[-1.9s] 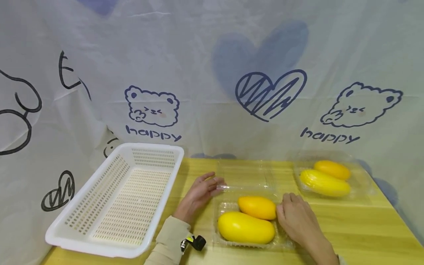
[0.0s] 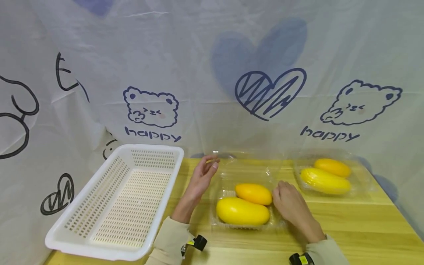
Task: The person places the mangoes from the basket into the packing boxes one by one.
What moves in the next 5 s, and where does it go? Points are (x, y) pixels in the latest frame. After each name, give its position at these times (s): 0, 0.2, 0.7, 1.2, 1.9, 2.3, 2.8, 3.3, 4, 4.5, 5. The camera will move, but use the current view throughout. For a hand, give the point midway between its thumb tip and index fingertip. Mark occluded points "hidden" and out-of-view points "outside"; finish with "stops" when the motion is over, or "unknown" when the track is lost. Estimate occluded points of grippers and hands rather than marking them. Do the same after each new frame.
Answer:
clear plastic clamshell box with two mangoes: (244, 200) (243, 197) (242, 193) (243, 191) stops
left hand: (216, 160) (216, 160) (219, 170) (221, 180) (220, 183) (220, 186) (224, 188) (260, 216) (270, 208) (270, 204) (271, 204)
right hand: (273, 189) (272, 186) (269, 180) (268, 178) (271, 177) (271, 181) (271, 188) stops

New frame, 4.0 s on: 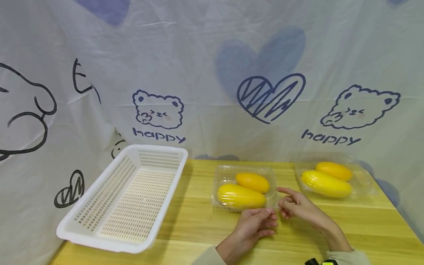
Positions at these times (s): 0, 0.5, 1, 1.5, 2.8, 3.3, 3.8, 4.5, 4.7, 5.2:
left hand: (270, 208) (270, 204) (271, 204) (272, 203) (276, 215) (266, 205) (250, 192) (220, 175) (215, 175) (212, 181)

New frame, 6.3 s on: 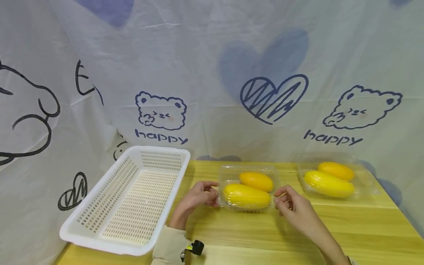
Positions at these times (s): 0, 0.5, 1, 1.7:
right hand: (269, 194) (240, 215) (225, 205) unknown

